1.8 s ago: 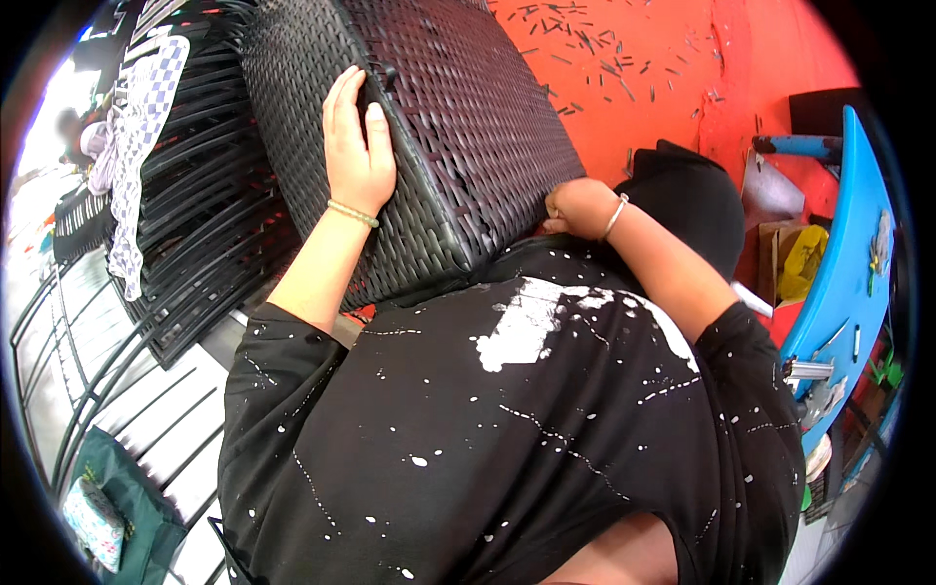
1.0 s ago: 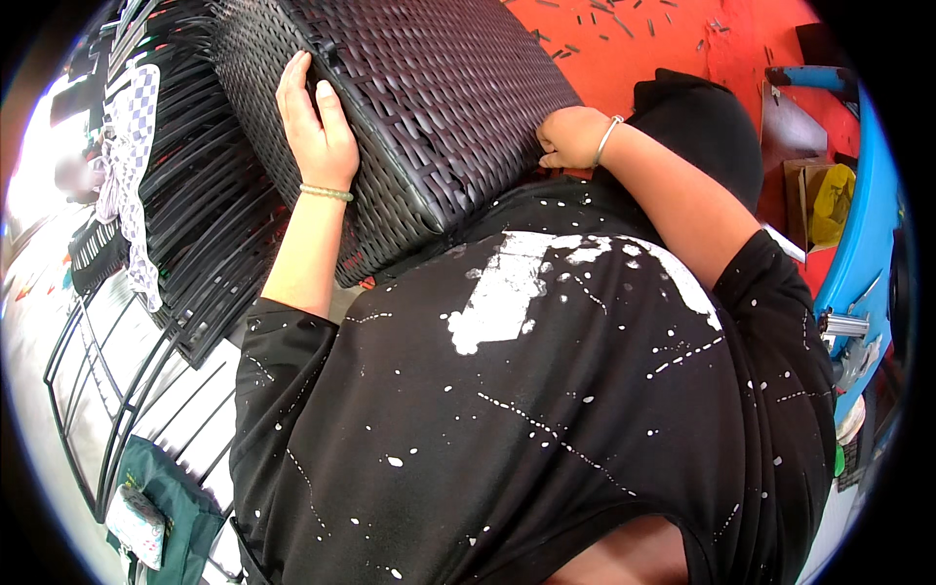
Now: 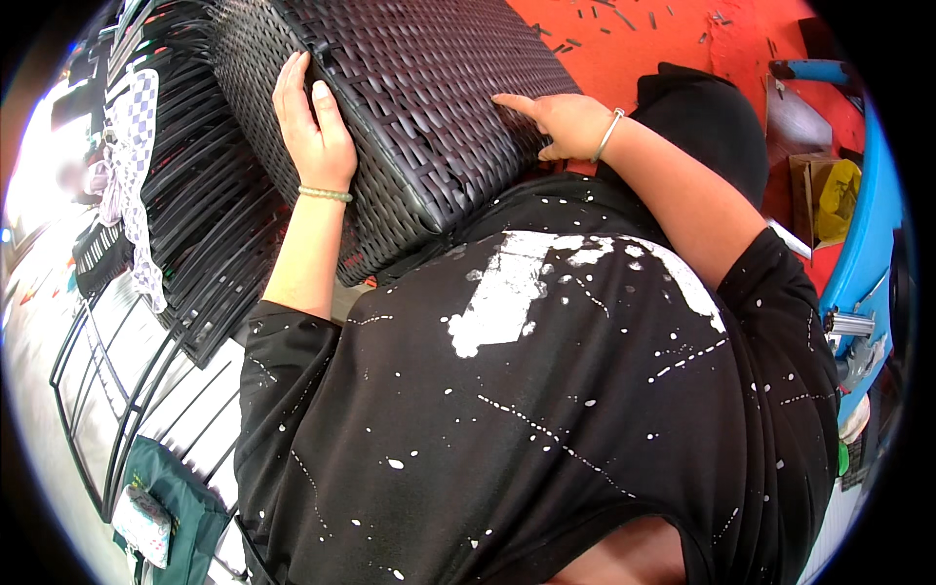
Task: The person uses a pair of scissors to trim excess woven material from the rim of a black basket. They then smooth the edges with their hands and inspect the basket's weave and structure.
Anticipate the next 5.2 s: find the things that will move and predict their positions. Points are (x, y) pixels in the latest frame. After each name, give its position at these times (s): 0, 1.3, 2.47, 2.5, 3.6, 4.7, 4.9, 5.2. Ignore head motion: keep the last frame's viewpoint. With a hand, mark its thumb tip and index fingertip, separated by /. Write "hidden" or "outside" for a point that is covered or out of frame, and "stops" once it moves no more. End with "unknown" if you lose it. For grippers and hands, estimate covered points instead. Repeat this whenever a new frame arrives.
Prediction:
black woven basket: (392, 105) (380, 48) (401, 57) stops
right hand: (548, 154)/(497, 94) (343, 86)/(364, 26) (312, 144)/(309, 63) (321, 139)/(317, 60) (344, 132)/(327, 71) (342, 129)/(321, 72) (348, 132)/(323, 80) (349, 130)/(327, 73)

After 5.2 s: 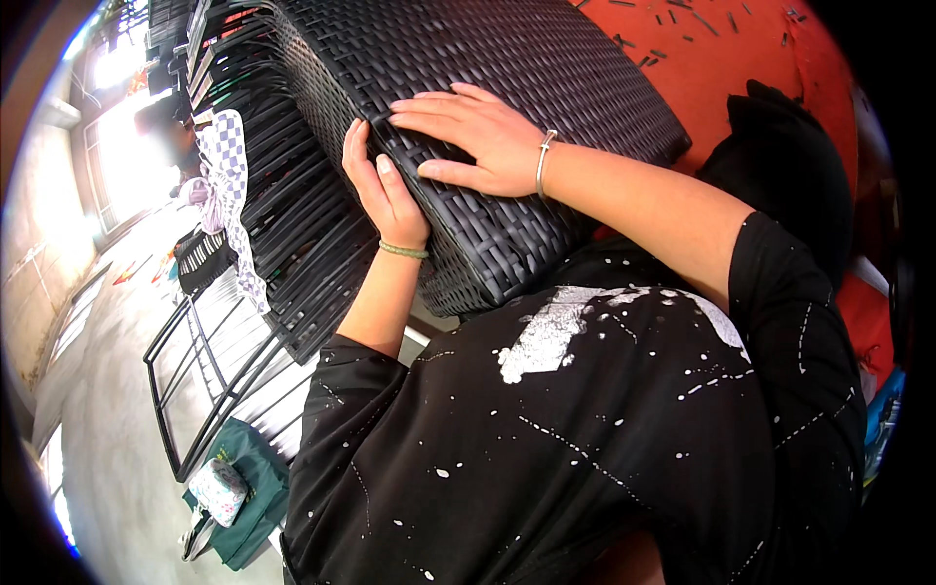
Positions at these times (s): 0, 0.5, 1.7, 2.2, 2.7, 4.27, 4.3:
black woven basket: (465, 102) (464, 99) (462, 101) (463, 101) (464, 102) (474, 149) (475, 148)
right hand: (428, 170)/(400, 119) (426, 179)/(404, 126) (432, 156)/(419, 131) (432, 156)/(418, 129) (431, 156)/(415, 125) (529, 167)/(511, 142) (535, 179)/(515, 150)

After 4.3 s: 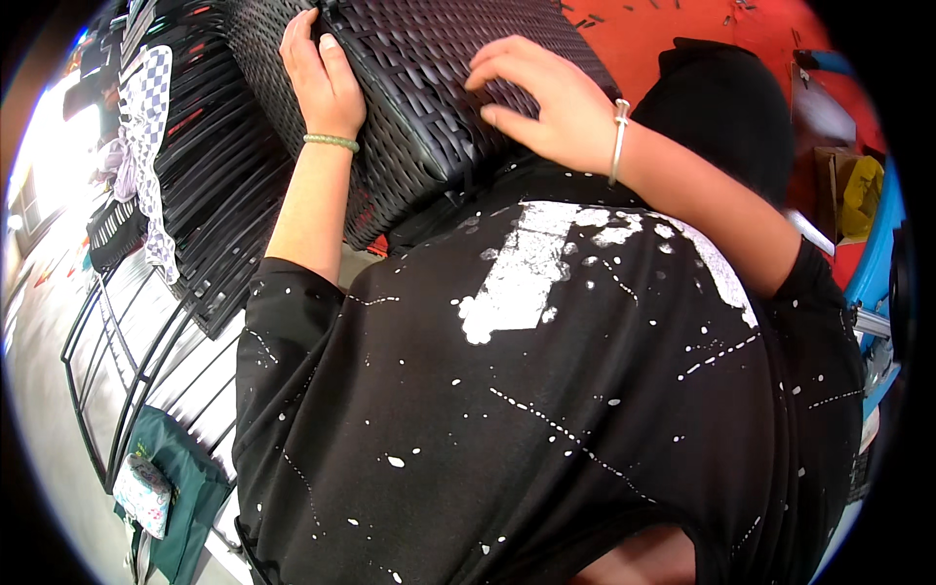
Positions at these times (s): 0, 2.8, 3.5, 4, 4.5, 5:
black woven basket: (420, 80) (420, 29) (424, 26) (431, 30) (427, 29) (422, 14)
black rattan strip: hidden hidden (515, 78) (508, 29) (524, 28) (517, 38)
left hand: (330, 38)/(317, 8) (356, 4)/outside (446, 153)/(392, 89) unknown

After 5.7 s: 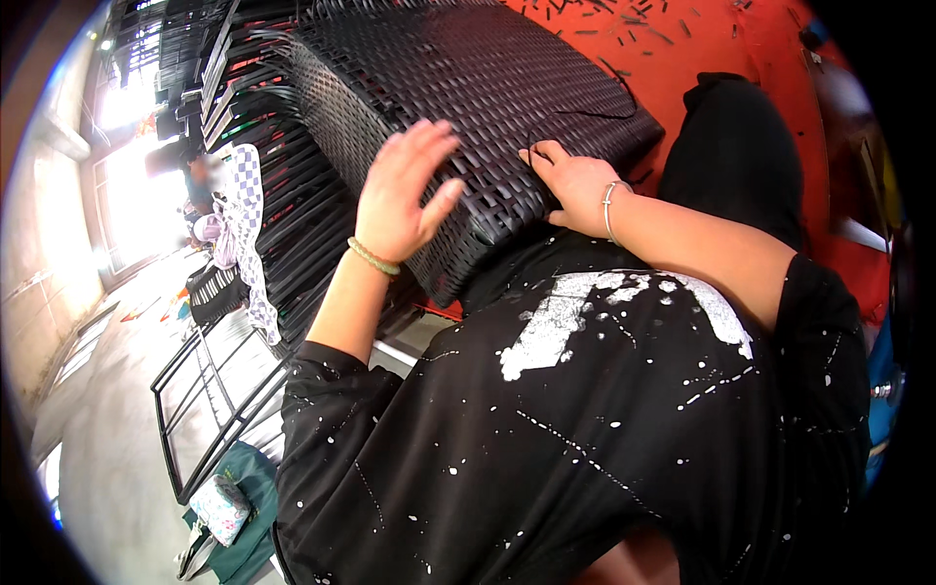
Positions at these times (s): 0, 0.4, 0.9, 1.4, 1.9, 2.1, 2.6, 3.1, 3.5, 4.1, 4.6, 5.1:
black woven basket: (471, 124) (458, 124) (455, 123) (456, 124) (460, 124) (461, 124) (467, 122) (468, 119) (468, 124) (470, 123) (460, 134) (456, 159)
left hand: (456, 184)/(451, 143) (423, 164)/(410, 125) (413, 146)/(394, 108) (396, 133)/(382, 105) (385, 127)/(383, 111) (379, 128)/(382, 114) (390, 144)/(391, 121) (386, 134)/(388, 124) (373, 119)/(366, 106) (335, 65)/(316, 59) (357, 99)/(332, 78) (442, 308)/(398, 272)
right hand: (556, 214)/(530, 153) (551, 228)/(524, 166) (551, 229)/(526, 168) (554, 235)/(524, 171) (553, 238)/(522, 173) (552, 236)/(522, 173) (549, 236)/(521, 174) (544, 237)/(519, 175) (545, 237)/(518, 176) (558, 239)/(524, 179) (556, 239)/(524, 177) (563, 228)/(528, 167)

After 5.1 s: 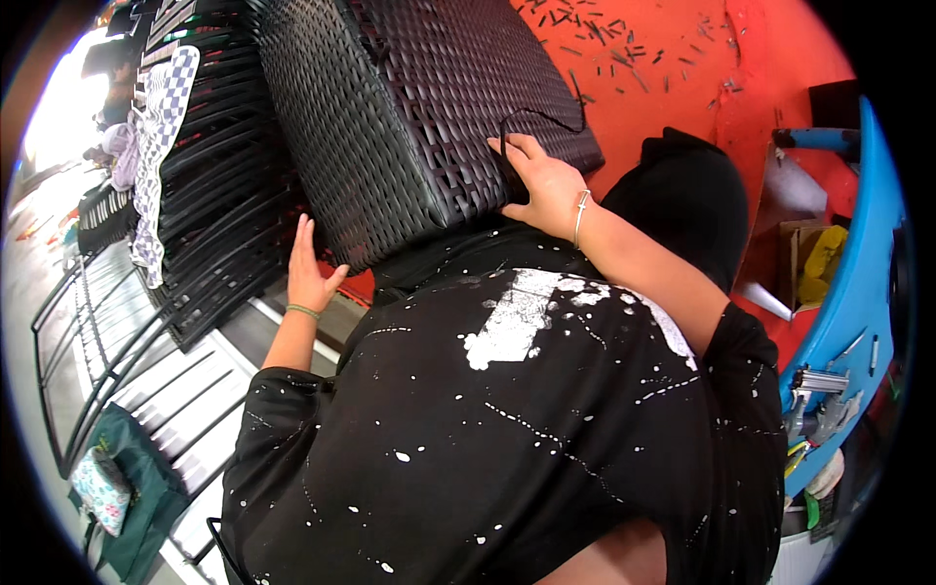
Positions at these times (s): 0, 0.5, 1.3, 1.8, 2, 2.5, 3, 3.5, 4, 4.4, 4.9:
black woven basket: (417, 114) (416, 125) (487, 44) (503, 25) outside outside outside outside (433, 29) (489, 29) (446, 44)
black rattan strip: (544, 116) (555, 132) (652, 100) (659, 84) (660, 19) outside outside outside outside outside outside
left hand: (348, 268)/(311, 220) (322, 221)/(350, 223) (327, 80)/(363, 76) (325, 57)/(358, 42) (306, 38)/(330, 26) (280, 52)/(297, 37) outside (274, 146)/(294, 148) (353, 188)/(372, 195) (326, 176)/(322, 158) (387, 172)/(333, 130)
right hand: (507, 210)/(492, 143) (528, 173)/(536, 143) (643, 116)/(637, 126) (595, 100)/(619, 102) (604, 39)/(631, 48) outside outside outside (517, 9)/outside (509, 43)/(556, 9) outside

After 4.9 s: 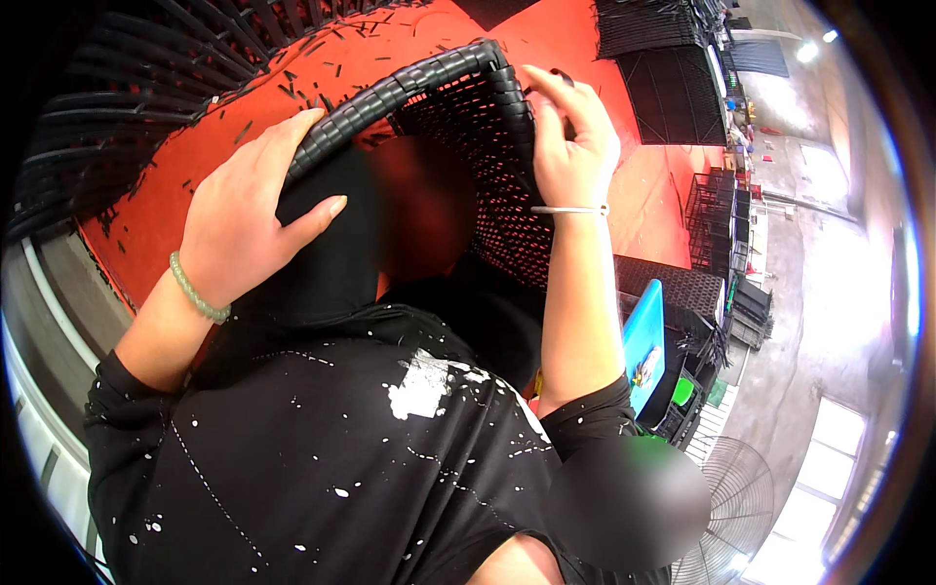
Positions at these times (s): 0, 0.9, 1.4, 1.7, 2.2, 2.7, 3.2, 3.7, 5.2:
black woven basket: (461, 132) (450, 146) (448, 144) (486, 156) (586, 258) (586, 258) (483, 173) (463, 144) (501, 169)
black rattan strip: (559, 75) (533, 49) (536, 38) (585, 111) (623, 328) hidden hidden hidden hidden
left hand: (327, 198)/(319, 113) (329, 200)/(321, 114) (328, 194)/(318, 110) (327, 183)/(322, 104) (335, 188)/(381, 61) unknown
right hand: (526, 89)/(538, 65) (489, 85)/(516, 72) (491, 88)/(517, 71) (589, 162)/(596, 150) (580, 395)/(584, 381) (556, 363)/(600, 330) (547, 253)/(571, 230) (526, 199)/(545, 179) (586, 270)/(609, 266)

